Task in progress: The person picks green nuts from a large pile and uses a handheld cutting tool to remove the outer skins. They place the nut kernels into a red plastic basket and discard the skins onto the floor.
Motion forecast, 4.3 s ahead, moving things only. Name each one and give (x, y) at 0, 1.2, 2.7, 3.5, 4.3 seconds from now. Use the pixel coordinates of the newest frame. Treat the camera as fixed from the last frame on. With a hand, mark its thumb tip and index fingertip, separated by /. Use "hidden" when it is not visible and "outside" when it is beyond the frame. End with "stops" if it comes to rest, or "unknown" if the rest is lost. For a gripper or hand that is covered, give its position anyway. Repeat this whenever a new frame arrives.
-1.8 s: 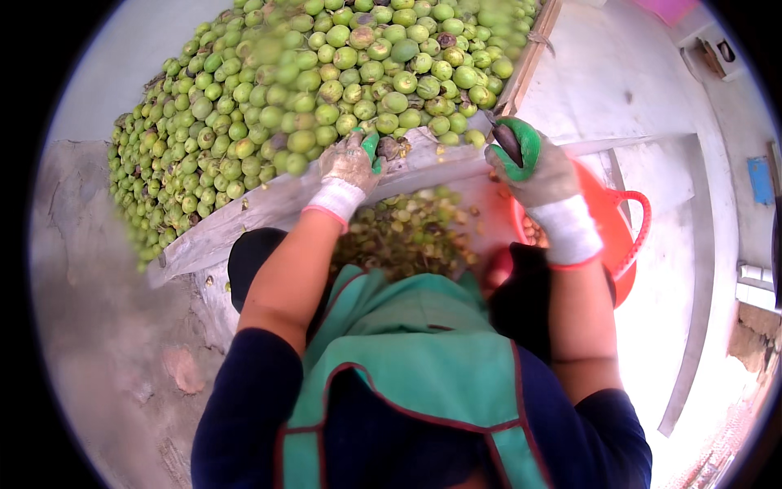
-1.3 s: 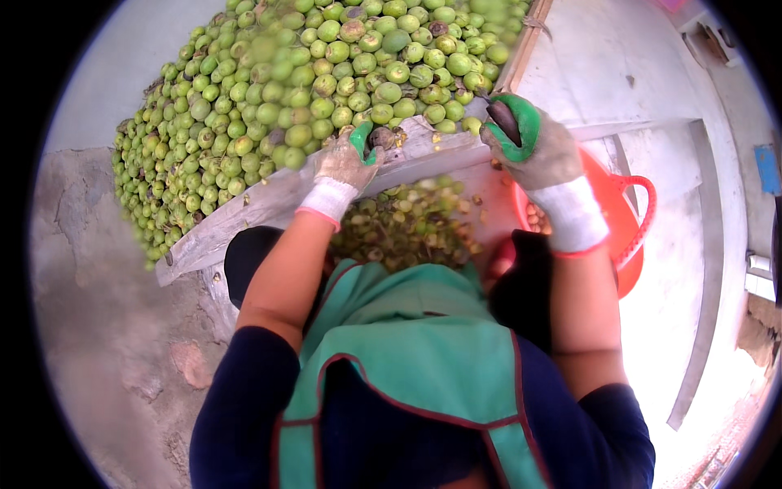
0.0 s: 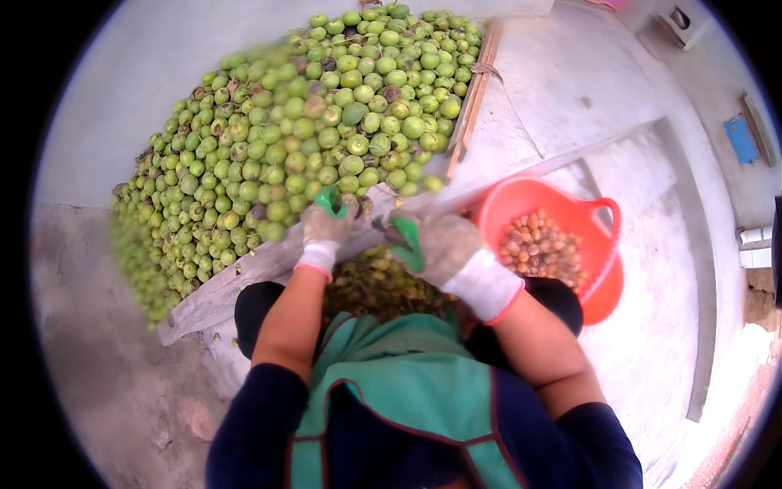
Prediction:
curved knife with dark handle: (391, 232) (385, 227) (472, 104) (484, 108) (442, 152)
left hand: (353, 202)/(330, 193) (373, 123)/(389, 113) (466, 181)/(460, 150) (339, 146)/(325, 136) (333, 151)/(340, 137)
right hand: (397, 250)/(404, 227) (407, 245)/(407, 212) (459, 112)/(470, 107) (442, 124)/(457, 98) (423, 167)/(439, 146)

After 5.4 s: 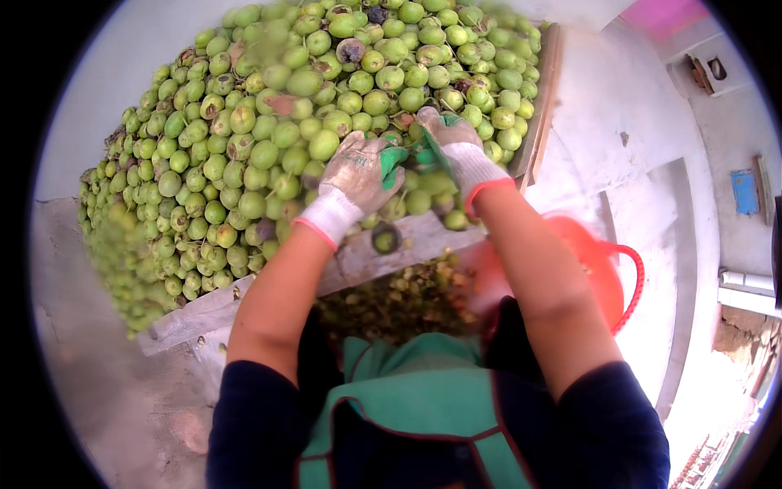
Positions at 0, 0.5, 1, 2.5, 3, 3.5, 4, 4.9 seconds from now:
curved knife with dark handle: (422, 138) (431, 126) (483, 117) (445, 268) (492, 294) (633, 339) (571, 294) (463, 374)
brown walnut with split husk: (402, 122) (412, 123) (405, 137) hidden hidden hidden (480, 297) hidden
left hand: (400, 172)/(396, 151) (399, 137)/(384, 121) (432, 176)/(430, 114) (407, 293)/(439, 281) (430, 307)/(417, 300) (456, 340)/(462, 323) (486, 351)/(499, 284) (434, 364)/(457, 354)
right hand: (425, 113)/(438, 137) (432, 113)/(428, 129) (477, 144)/(453, 144) (415, 293)/(438, 264) (476, 318)/(491, 292) (573, 355)/(587, 332) (544, 316)/(523, 286) (440, 391)/(455, 356)

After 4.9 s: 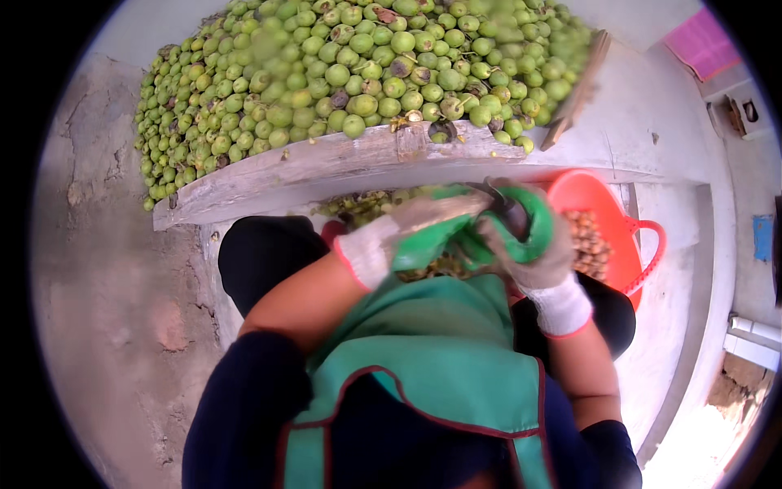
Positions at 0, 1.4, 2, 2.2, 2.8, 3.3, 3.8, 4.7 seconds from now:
curved knife with dark handle: (506, 209) (545, 188) (518, 186) (505, 192) (634, 221) (695, 237) (574, 171) (486, 181)
brown walnut with split husk: hidden (466, 191) (484, 188) hidden hidden hidden hidden hidden
green walnut with brown blotch: (491, 219) (491, 219) (491, 219) (491, 219) (491, 219) (495, 197) (501, 155) (443, 147)
left hand: (478, 195)/(497, 208) (465, 204)/(483, 175) (469, 184)/(475, 188) (469, 187)/(479, 186) (447, 225)/(431, 215) (481, 231)/(484, 214) (478, 126)/(517, 156) (428, 119)/(460, 134)
right hand: (479, 229)/(500, 185) (519, 200)/(538, 169) (486, 206)/(499, 177) (480, 213)/(498, 179) (612, 222)/(630, 215) (648, 251)/(660, 240) (561, 186)/(570, 167) (471, 199)/(487, 167)

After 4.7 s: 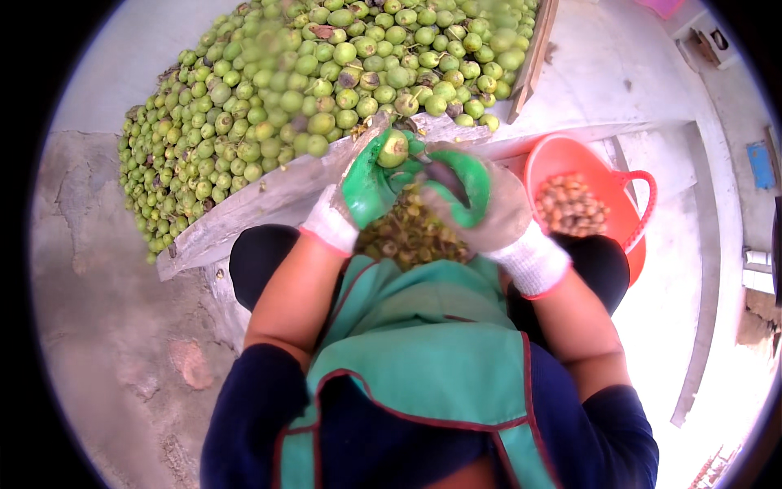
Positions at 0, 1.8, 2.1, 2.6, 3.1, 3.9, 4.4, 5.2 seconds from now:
curved knife with dark handle: (439, 172) (435, 164) (424, 171) (413, 146) (416, 158) (402, 155) (416, 141) (430, 127)
green walnut with brown blotch: (391, 149) (399, 145) (399, 145) (390, 128) (383, 136) (390, 132) (381, 131) (417, 146)
left hand: (375, 124)/(410, 130) (369, 121)/(413, 119) (385, 123)/(410, 119) (373, 109)/(398, 103) (361, 113)/(392, 105) (376, 112)/(403, 115) (369, 108)/(404, 108) (430, 146)/(422, 125)
right hand: (427, 193)/(438, 158) (424, 185)/(435, 158) (417, 186)/(428, 155) (403, 159)/(411, 139) (410, 177)/(422, 149) (396, 169)/(411, 142) (405, 156)/(407, 142) (438, 132)/(429, 147)

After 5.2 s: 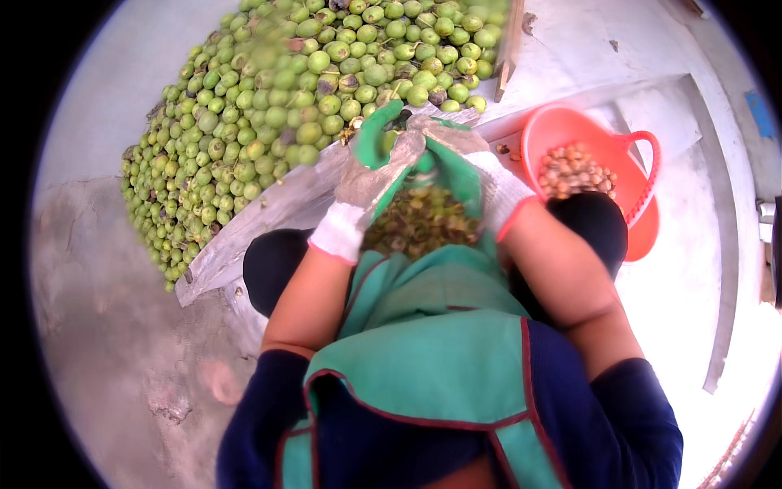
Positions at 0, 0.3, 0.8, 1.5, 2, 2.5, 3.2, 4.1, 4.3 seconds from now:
curved knife with dark handle: (404, 120) (417, 125) (391, 154) (399, 164) (403, 156) (397, 163) (413, 142) (401, 145) (415, 147)
green walnut with brown blotch: (390, 142) (365, 138) (368, 131) (358, 139) (369, 143) (364, 145) hidden (386, 147) (386, 147)
left hand: (407, 139)/(397, 119) (344, 116)/(384, 123) (352, 125)/(372, 128) (338, 118)/(375, 127) (342, 123)/(376, 124) (343, 124)/(379, 128) (387, 162)/(389, 147) (361, 142)/(393, 131) (376, 146)/(413, 149)
right hand: (413, 123)/(407, 139) (406, 139)/(412, 117) (387, 169)/(400, 139) (400, 181)/(399, 135) (394, 172)/(398, 145) (404, 177)/(400, 134) (409, 158)/(418, 140) (396, 168)/(402, 120) (392, 174)/(402, 123)

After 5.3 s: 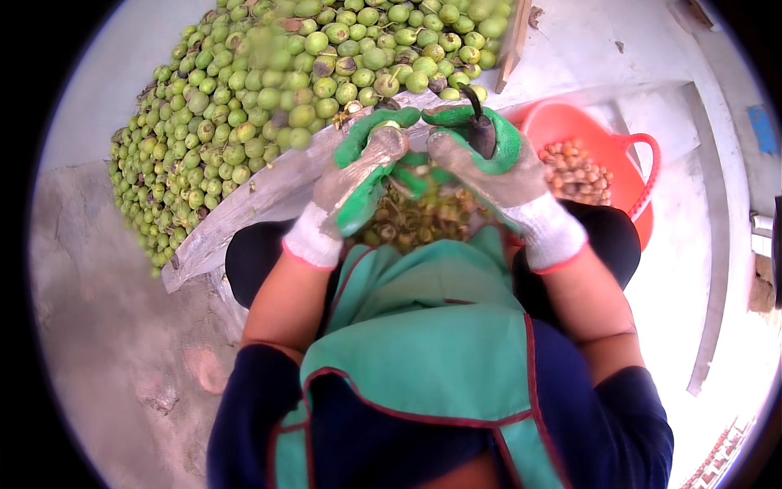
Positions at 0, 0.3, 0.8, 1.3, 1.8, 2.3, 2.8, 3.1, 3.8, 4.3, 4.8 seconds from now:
curved knife with dark handle: (480, 126) (434, 144) (437, 150) (442, 163) (441, 171) (454, 208) (461, 147) (429, 157) (428, 147) (412, 139) (412, 138)
green walnut with brown blotch: (389, 132) hidden hidden hidden hidden (436, 211) (429, 141) (412, 149) (400, 142) (392, 141) (385, 140)
left hand: (389, 140)/(408, 119) (400, 132)/(414, 133) (405, 151)/(420, 148) (421, 171)/(423, 172) (430, 160)/(435, 169) (420, 211)/(429, 216) (380, 146)/(419, 130) (384, 142)/(419, 129) (389, 119)/(419, 115) (404, 140)/(402, 120) (382, 120)/(401, 115)
right hand: (430, 152)/(440, 116) (414, 160)/(419, 124) (421, 173)/(427, 124) (423, 191)/(422, 157) (431, 185)/(431, 153) (430, 249)/(426, 186) (414, 177)/(435, 127) (414, 166)/(422, 119) (429, 168)/(432, 145) (412, 156)/(418, 152) (427, 143)/(417, 153)

